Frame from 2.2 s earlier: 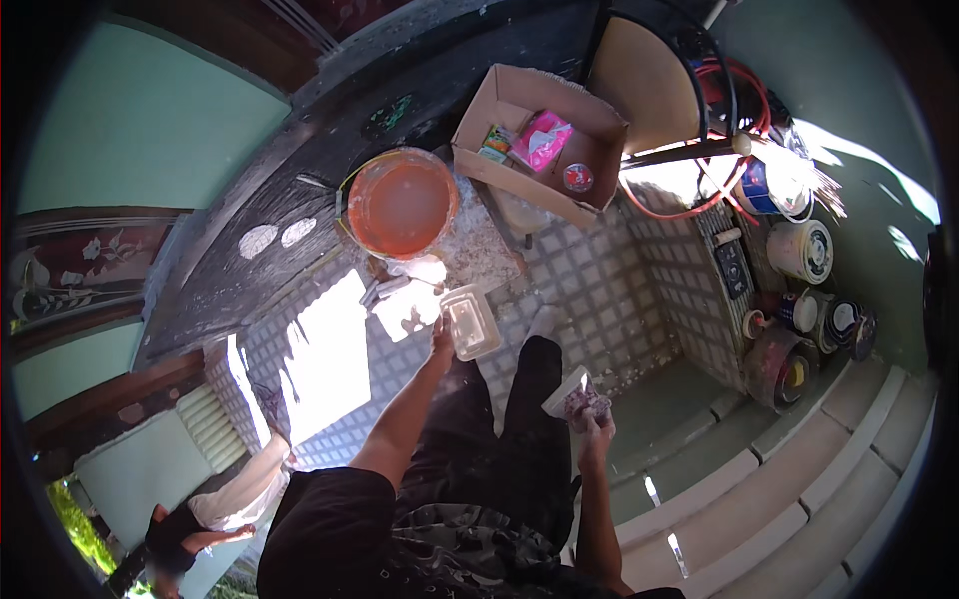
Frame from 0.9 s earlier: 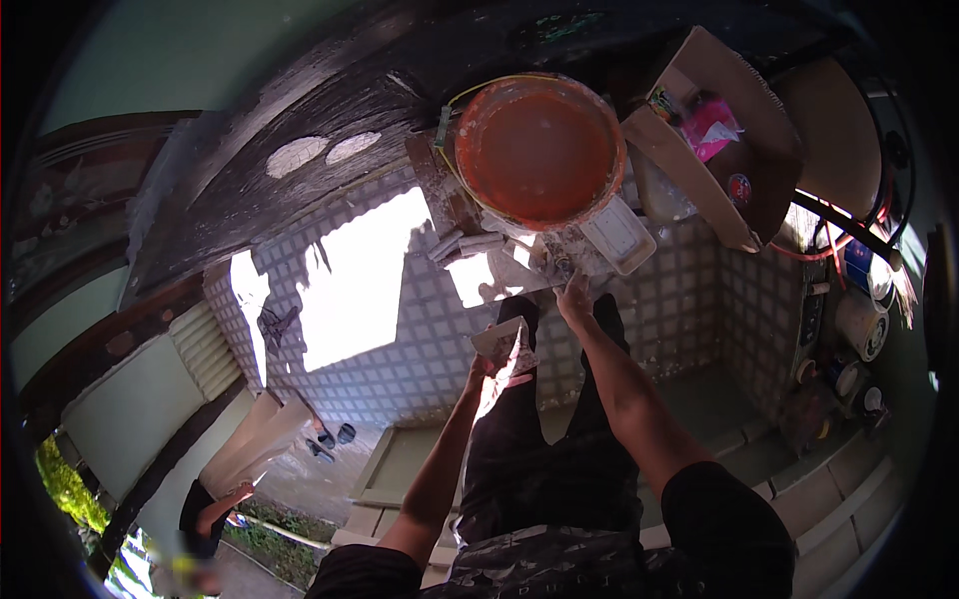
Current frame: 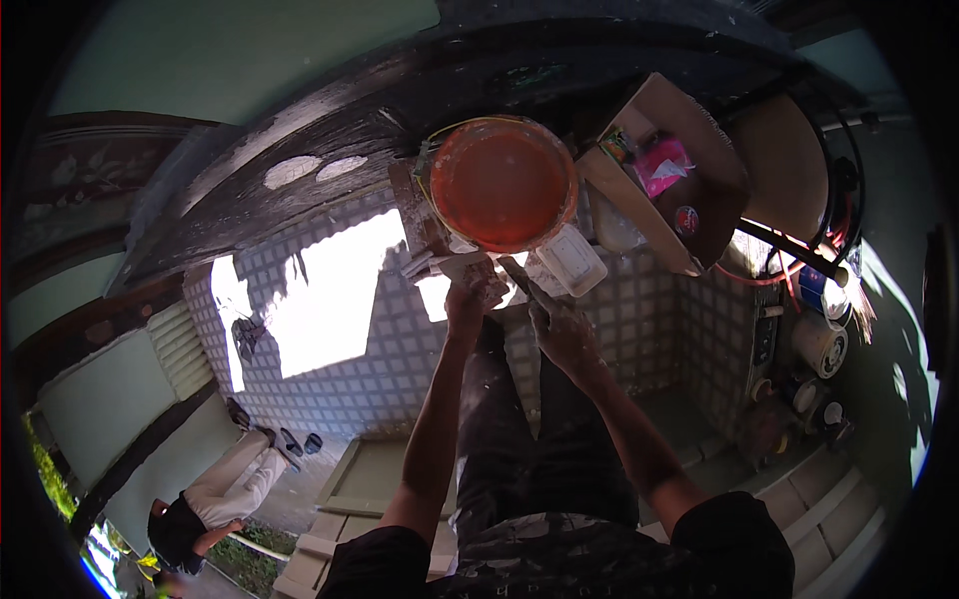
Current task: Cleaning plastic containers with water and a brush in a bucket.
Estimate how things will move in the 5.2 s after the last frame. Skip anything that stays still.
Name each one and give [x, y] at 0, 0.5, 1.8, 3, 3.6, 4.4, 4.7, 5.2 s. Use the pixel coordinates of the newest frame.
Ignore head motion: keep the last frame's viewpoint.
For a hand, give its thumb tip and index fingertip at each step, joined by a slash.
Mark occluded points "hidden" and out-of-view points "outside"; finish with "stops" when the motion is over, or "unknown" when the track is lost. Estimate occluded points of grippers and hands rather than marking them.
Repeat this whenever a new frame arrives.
flat dark red scraper: [470, 274] [485, 237] [502, 246] [511, 235] [499, 241] [484, 241] [501, 245] [497, 248]
narrow putty knife with dark handle: [523, 280] [527, 253] [526, 219] [517, 236] [527, 216] [520, 220] stops
left hand: [484, 284]/[478, 265] [491, 252]/[483, 237] [505, 257]/[503, 240] [514, 251]/[520, 247] [501, 258]/[503, 247] [491, 253]/[489, 246] [503, 259]/[499, 248] [494, 264]/[492, 252]
right hand: [537, 310]/[539, 286] [537, 273]/[535, 256] [533, 237]/[534, 231] [526, 250]/[532, 243] [534, 237]/[542, 235] [529, 243]/[539, 244] [529, 241]/[537, 239] [526, 235]/[538, 239]

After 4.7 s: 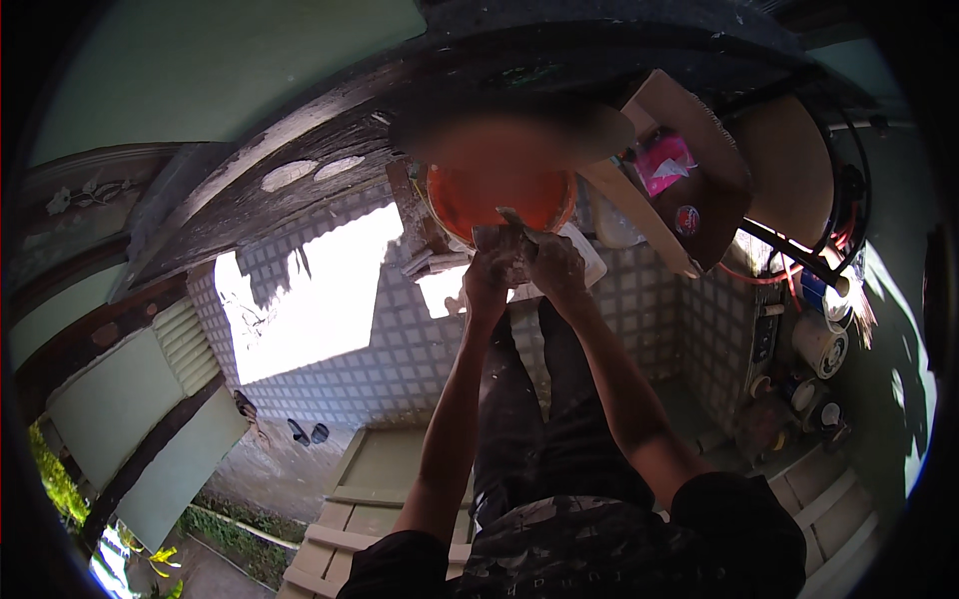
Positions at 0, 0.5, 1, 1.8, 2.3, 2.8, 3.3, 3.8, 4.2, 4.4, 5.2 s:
flat dark red scraper: [499, 247] [494, 250] [492, 254] [450, 297] [447, 329] [468, 341] [494, 295] [489, 293] [491, 273] [505, 253] [526, 256]
narrow putty knife with dark handle: [518, 226] [517, 227] [527, 234] [548, 253] [544, 249] [562, 221] [553, 213] [543, 195] [598, 245] [603, 283] [575, 240]
left hand: [500, 262]/[497, 250] [492, 266]/[489, 254] [495, 272]/[487, 256] [468, 320]/[456, 301] [466, 347]/[456, 331] [483, 362]/[475, 347] [499, 311]/[495, 301] [495, 306]/[493, 297] [493, 289]/[491, 274] [511, 272]/[507, 252] [512, 291]/[509, 253]
right hand: [526, 245]/[534, 243] [524, 238]/[536, 241] [536, 242]/[543, 238] [566, 255]/[561, 264] [554, 248]/[555, 247] [547, 217]/[559, 217] [544, 212]/[561, 214] [540, 203]/[555, 196] [609, 263]/[603, 256] [610, 309]/[610, 287] [561, 279]/[567, 258]

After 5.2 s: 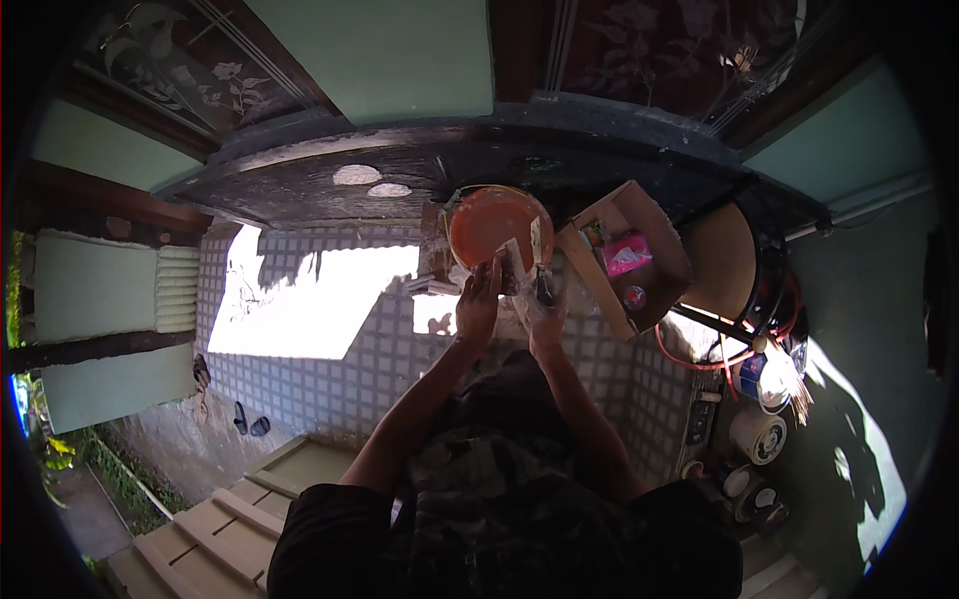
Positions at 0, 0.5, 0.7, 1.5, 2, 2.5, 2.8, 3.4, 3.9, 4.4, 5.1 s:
flat dark red scraper: [505, 267] [487, 267] [465, 260] [472, 260] [468, 257] [480, 256] [474, 261] [491, 269] [499, 278] [493, 272] [472, 263]
narrow putty knife with dark handle: [539, 265] [519, 251] [541, 267] [500, 291] [510, 294] [505, 273] [521, 282] [509, 269] [516, 260] [517, 273] [517, 298]
left hand: [489, 291]/[495, 259] [485, 296]/[479, 271] [470, 277]/[468, 263] [478, 279]/[470, 267] [479, 277]/[471, 266] [490, 282]/[482, 272] [485, 284]/[478, 277] [501, 295]/[494, 286] [497, 295]/[494, 288] [491, 286]/[488, 283] [476, 282]/[474, 280]
right hand: [524, 288]/[532, 278] [515, 278]/[520, 262] [523, 281]/[541, 265] [508, 298]/[508, 288] [512, 294]/[511, 287] [508, 282]/[516, 279] [518, 285]/[518, 273] [512, 275]/[521, 274] [515, 270]/[524, 274] [515, 277]/[522, 272] [526, 307]/[525, 295]

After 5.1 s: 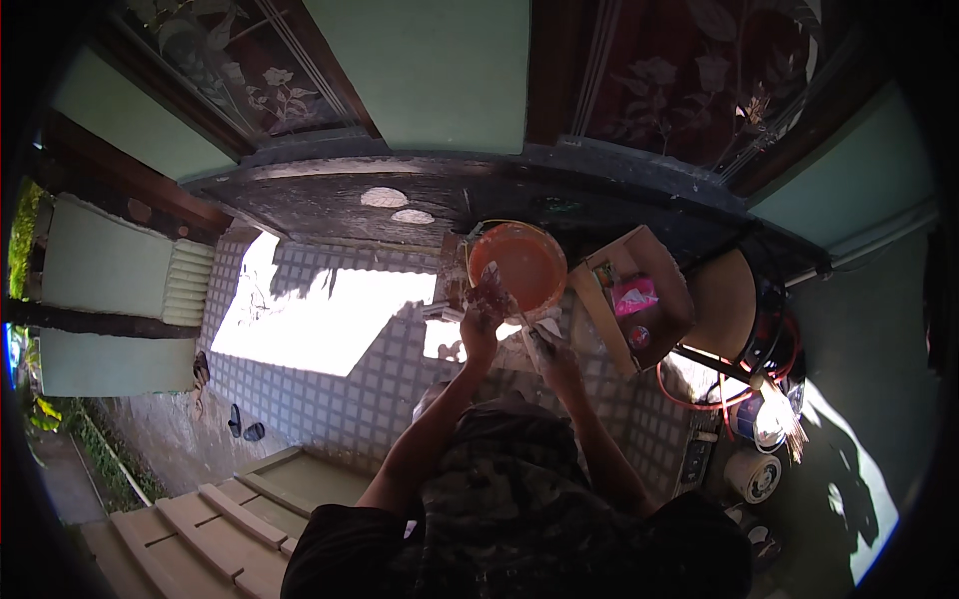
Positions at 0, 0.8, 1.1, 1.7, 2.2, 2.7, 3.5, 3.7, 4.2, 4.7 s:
flat dark red scraper: [490, 292] [473, 292] [433, 310] [414, 336] [421, 326] stops
narrow putty knife with dark handle: [530, 328] [536, 309] [524, 309] [553, 335] [546, 277] [538, 302] [542, 305] [529, 319] [555, 322] [525, 311]
left hand: [493, 310]/[490, 309] [485, 313]/[475, 306] [440, 332]/[432, 322] [415, 355]/[409, 349] [424, 351]/[418, 336] stops
right hand: [538, 337]/[537, 326] [537, 318]/[538, 309] [532, 305]/[524, 309] [568, 337]/[556, 347] [548, 279]/[551, 291] [536, 303]/[546, 305] [540, 311]/[551, 310] [531, 319]/[541, 319] [550, 329]/[550, 318] [526, 321]/[530, 333]

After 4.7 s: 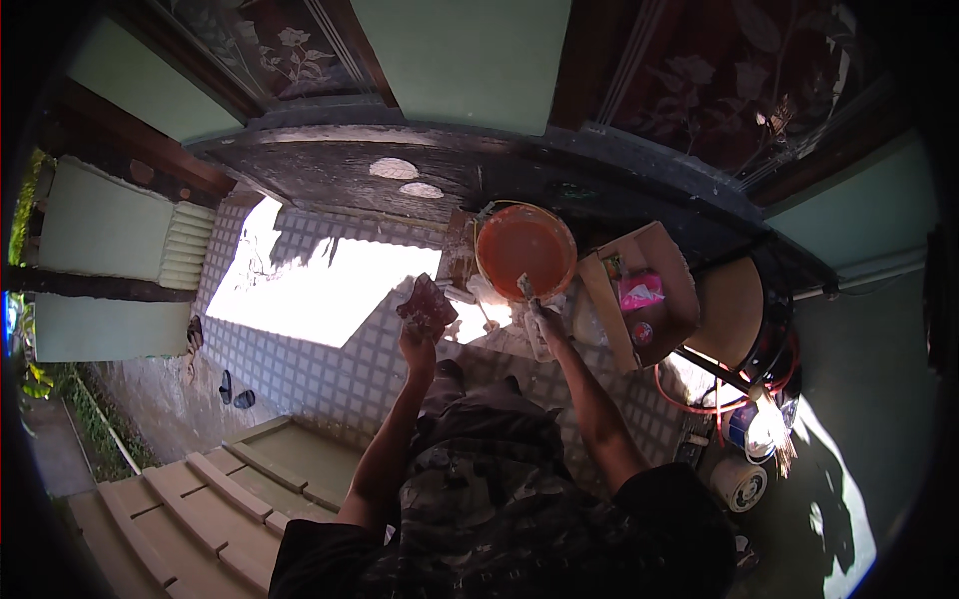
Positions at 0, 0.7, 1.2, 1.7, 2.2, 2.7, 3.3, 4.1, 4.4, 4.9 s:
flat dark red scraper: [426, 307] [425, 309] [420, 312] [422, 313] [454, 301] [493, 280] [411, 344] [518, 269] stops
narrow putty knife with dark handle: [530, 297] [537, 297] [546, 297] [539, 287] [512, 318] [554, 292] [529, 364] [508, 346] stops
left hand: [430, 328]/[425, 318] [429, 331]/[423, 320] [427, 338]/[418, 321] [428, 335]/[421, 325] [461, 323]/[457, 306] [470, 295]/[481, 274] [406, 349]/[408, 342] [507, 276]/[524, 266] [504, 269]/[507, 253] [512, 251]/[526, 259]
right hand: [531, 307]/[533, 320] [538, 305]/[548, 304] [545, 301]/[561, 293] [540, 297]/[552, 292] [513, 323]/[517, 306] [561, 315]/[569, 308] [526, 373]/[526, 374] [536, 277]/[544, 272] [524, 261]/[523, 258] [509, 257]/[504, 256]

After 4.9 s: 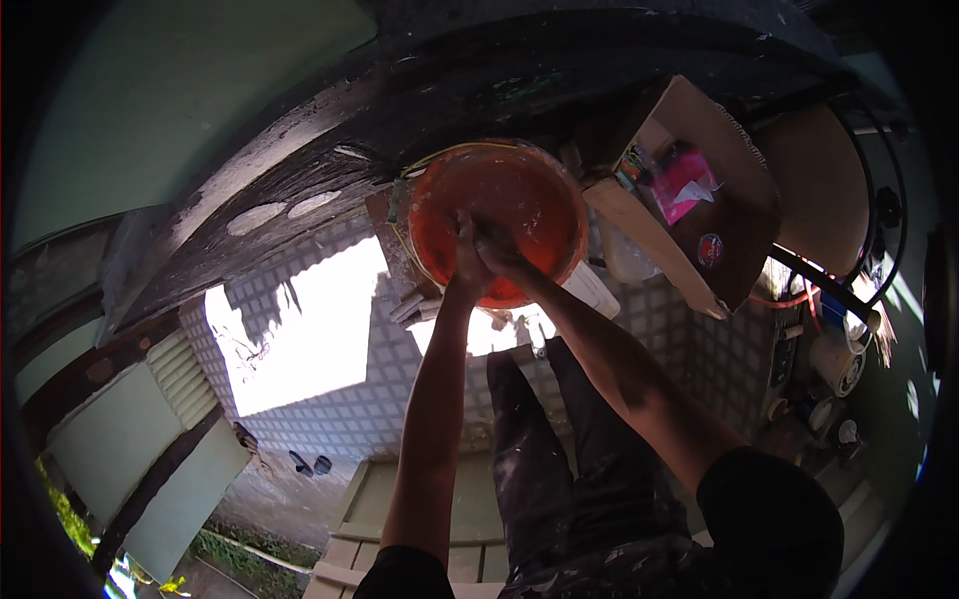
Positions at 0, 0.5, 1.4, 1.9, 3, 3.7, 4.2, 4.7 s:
flat dark red scraper: [485, 237] [484, 235] hidden hidden hidden [486, 238] [491, 250] [497, 256]
left hand: [473, 219]/[499, 218] [491, 243]/[486, 241] [484, 233]/[474, 229] [474, 212]/[462, 205] [463, 208]/[450, 201] [478, 217]/[475, 212] [474, 221]/[476, 223] [474, 216]/[466, 206]
right hand: [473, 222]/[466, 219] [486, 225]/[486, 221] [467, 212]/[469, 203] [472, 208]/[480, 197] [484, 221]/[495, 211] [484, 222]/[490, 219] [488, 221]/[503, 206] [495, 212]/[506, 192]

